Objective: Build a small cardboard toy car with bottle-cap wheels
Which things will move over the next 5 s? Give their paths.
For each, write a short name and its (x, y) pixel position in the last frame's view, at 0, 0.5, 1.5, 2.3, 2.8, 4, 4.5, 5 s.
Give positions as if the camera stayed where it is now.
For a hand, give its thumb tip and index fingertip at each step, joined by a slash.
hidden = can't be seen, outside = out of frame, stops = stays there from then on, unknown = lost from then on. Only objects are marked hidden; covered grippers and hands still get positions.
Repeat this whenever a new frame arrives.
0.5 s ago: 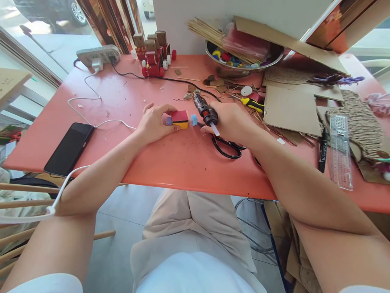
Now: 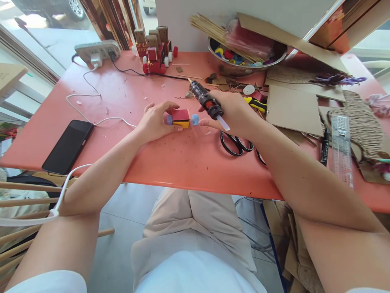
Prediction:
black hot glue gun: (206, 99) (192, 94) (198, 80) (228, 104) (222, 105) (221, 108) (222, 111) (223, 113)
right hand: (198, 121)/(203, 110) (186, 113)/(191, 106) (184, 105)/(187, 97) (209, 113)/(222, 125) (198, 115)/(217, 125) (203, 116)/(214, 125) (202, 121)/(215, 127) (204, 122)/(214, 130)

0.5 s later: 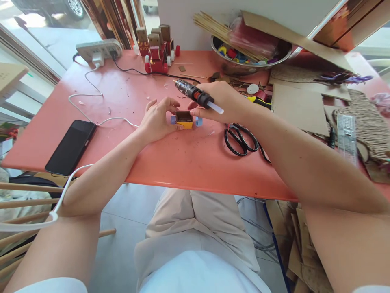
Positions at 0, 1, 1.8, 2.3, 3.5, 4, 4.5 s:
black hot glue gun: (195, 94) (201, 80) (232, 104) (226, 105) (225, 107) (225, 110) (227, 113)
right hand: (188, 113)/(194, 106) (187, 105)/(190, 97) (213, 113)/(225, 125) (201, 115)/(220, 125) (207, 116)/(217, 124) (205, 121)/(218, 127) (208, 122)/(217, 130)

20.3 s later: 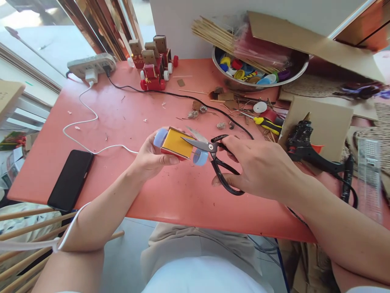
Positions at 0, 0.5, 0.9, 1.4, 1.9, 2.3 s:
red and yellow cardboard toy car with blue wheels: (178, 145) (181, 148) (182, 149) (182, 149) (184, 152) (186, 156)
black-handled scissors: (216, 155) (216, 155) (217, 155) (230, 149) (217, 160) (216, 160)
left hand: (184, 160)/(183, 135) (185, 164)/(182, 138) (186, 164)/(181, 141) (185, 168)/(182, 143) (189, 169)/(188, 144) (190, 172)/(190, 149)
right hand: (207, 167)/(216, 152) (205, 163)/(218, 153) (207, 161)/(219, 155) (217, 157)/(219, 155) (208, 166)/(218, 157) (210, 165)/(219, 157)

